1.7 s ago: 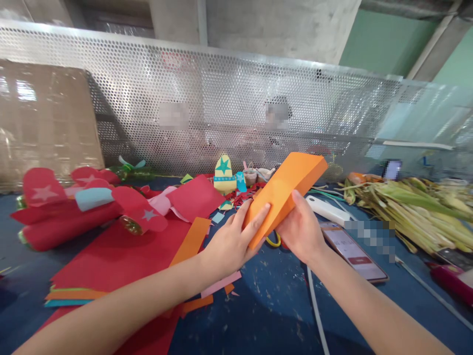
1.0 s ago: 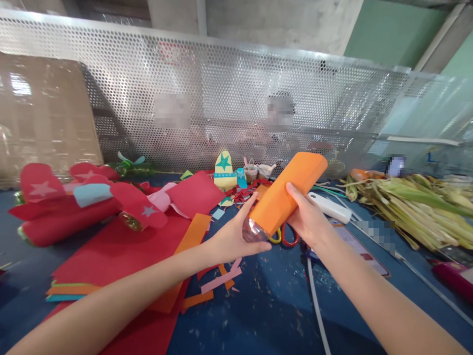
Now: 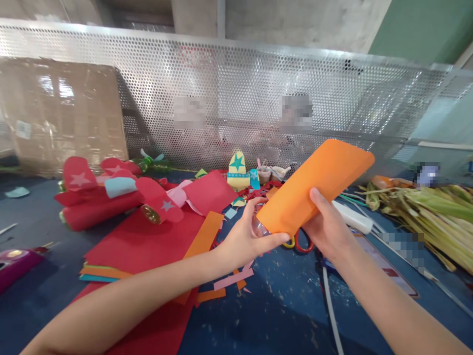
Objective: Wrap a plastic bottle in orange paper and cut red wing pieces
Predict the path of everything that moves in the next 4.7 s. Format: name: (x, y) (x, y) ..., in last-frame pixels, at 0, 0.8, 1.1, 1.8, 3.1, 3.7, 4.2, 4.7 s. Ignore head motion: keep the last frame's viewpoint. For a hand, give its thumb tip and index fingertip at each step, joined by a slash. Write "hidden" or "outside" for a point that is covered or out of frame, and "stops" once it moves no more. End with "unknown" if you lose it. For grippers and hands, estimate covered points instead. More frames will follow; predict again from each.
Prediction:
orange paper sheet: (314, 187) (319, 186) (313, 189) (301, 195) (293, 196) (295, 200) stops
clear plastic bottle with white cap: (285, 210) (284, 211) (282, 209) (279, 217) (278, 220) (279, 220) (281, 223) (283, 227)
left hand: (289, 234)/(269, 203) (290, 238)/(272, 210) (282, 223)/(271, 217) (279, 229)/(271, 224) (288, 235)/(271, 189) (280, 228)/(277, 197) (279, 232)/(280, 202) (291, 261)/(287, 205)
right hand: (310, 189)/(305, 184) (314, 190)/(311, 183) (306, 188)/(302, 184) (296, 192)/(296, 190) (285, 203)/(288, 190) (286, 201)/(289, 192) (287, 202)/(292, 192) (290, 199)/(293, 195)

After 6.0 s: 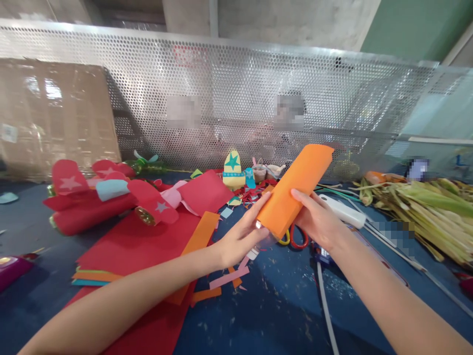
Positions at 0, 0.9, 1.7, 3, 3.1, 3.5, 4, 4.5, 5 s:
orange paper sheet: (296, 189) (297, 187) (298, 187) (277, 202) (277, 202) (276, 204) (269, 206) (253, 196) (249, 181)
clear plastic bottle with white cap: (279, 213) (278, 212) (278, 209) (266, 223) (265, 224) (264, 224) (256, 224) (239, 214) (239, 197)
scissors with yellow and red handles: (290, 233) (290, 233) (290, 233) (290, 233) (290, 233) (290, 233) (290, 233) (285, 225) (303, 205)
left hand: (269, 229)/(270, 192) (266, 227)/(268, 195) (264, 226)/(270, 195) (277, 232)/(275, 209) (278, 231)/(277, 213) (276, 229)/(274, 214) (272, 225)/(270, 211) (246, 211)/(251, 212) (247, 207)/(247, 186)
right hand: (291, 189)/(291, 184) (293, 192)/(291, 182) (291, 194)/(291, 183) (268, 213)/(272, 194) (269, 212)/(272, 194) (269, 210)/(268, 197) (270, 202)/(263, 198) (280, 227)/(284, 224) (296, 214)/(306, 220)

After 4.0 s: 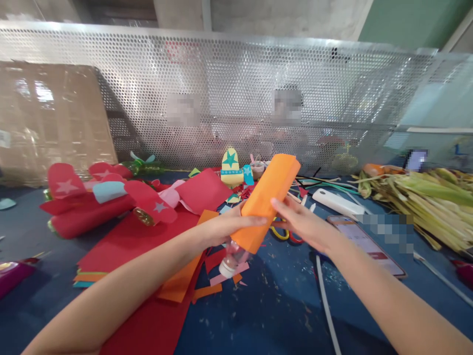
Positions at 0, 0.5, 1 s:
orange paper sheet: (266, 202) (250, 193) (246, 178)
clear plastic bottle with white cap: (254, 221) (237, 211) (237, 194)
scissors with yellow and red handles: (285, 229) (284, 220) (301, 200)
left hand: (269, 221)/(268, 207) (244, 208)/(249, 209) (245, 204)/(244, 183)
right hand: (268, 199)/(260, 195) (280, 223)/(283, 219) (294, 209)/(304, 214)

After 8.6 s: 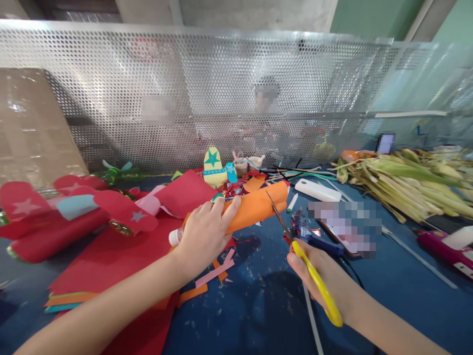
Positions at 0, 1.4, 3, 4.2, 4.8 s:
orange paper sheet: (244, 210) (249, 213) (242, 192) (243, 200) (239, 195)
clear plastic bottle with white cap: (225, 217) (223, 219) (220, 197) stops
scissors with yellow and red handles: (293, 244) (295, 241) (297, 253) (288, 251) (280, 241)
left hand: (223, 226)/(235, 198) (218, 218)/(240, 204) (215, 199)/(230, 185) (218, 200)/(235, 194) (219, 202)/(229, 187)
right hand: (282, 251)/(298, 269) (287, 242)/(293, 267) (303, 249)/(295, 283) (278, 221)/(288, 268) (270, 235)/(279, 266)

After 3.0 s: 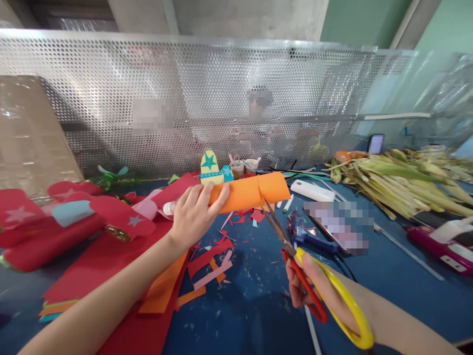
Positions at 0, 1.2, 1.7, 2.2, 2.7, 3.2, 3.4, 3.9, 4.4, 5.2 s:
orange paper sheet: (238, 194) (240, 201) (236, 197) (236, 195) (234, 193) (230, 192) (233, 193) (233, 196) (235, 199) (230, 203)
clear plastic bottle with white cap: (217, 199) (217, 204) (216, 201) (216, 200) (215, 199) (222, 197) (226, 198) (228, 200) (231, 204) (226, 208)
scissors with yellow and red handles: (293, 251) (284, 250) (277, 241) (272, 235) (270, 229) (269, 223) (272, 221) (278, 220) (286, 220) (282, 223)
left hand: (212, 201)/(226, 188) (215, 202)/(231, 196) (216, 204)/(226, 189) (214, 203)/(227, 188) (215, 202)/(224, 187) (220, 203)/(218, 182) (224, 204)/(220, 185) (228, 209)/(221, 186) (235, 220)/(229, 186) (228, 229)/(228, 191)
right hand: (297, 247)/(291, 281) (273, 221)/(284, 267) (266, 235)/(276, 265) (262, 222)/(262, 253) unknown

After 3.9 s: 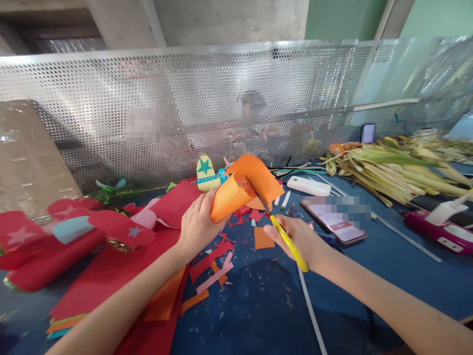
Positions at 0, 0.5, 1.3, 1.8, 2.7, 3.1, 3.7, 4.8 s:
orange paper sheet: (229, 198) (231, 202) (226, 206) (218, 216) (210, 229) (206, 230) (204, 233) (205, 221)
clear plastic bottle with white cap: (224, 203) (226, 207) (222, 211) (216, 220) (207, 232) (204, 233) (203, 235) (203, 225)
scissors with yellow and red handles: (273, 218) (281, 218) (278, 221) (276, 228) (272, 242) (265, 239) (263, 234) (262, 187)
long orange paper offcut: (259, 177) (259, 175) (262, 181) (265, 196) (253, 220) (256, 214) (248, 215) (256, 211)
left hand: (225, 212)/(216, 190) (232, 222)/(223, 189) (226, 232)/(224, 194) (213, 242)/(224, 212) (191, 253)/(214, 248) (204, 237)/(217, 234) (182, 257)/(211, 255) (193, 239)/(217, 228)
right hand: (259, 224)/(280, 235) (273, 232)/(286, 233) (274, 235)/(286, 238) (265, 240)/(282, 246) (260, 257)/(279, 260) (254, 251)/(277, 259) (252, 248)/(267, 254) (261, 197)/(264, 188)

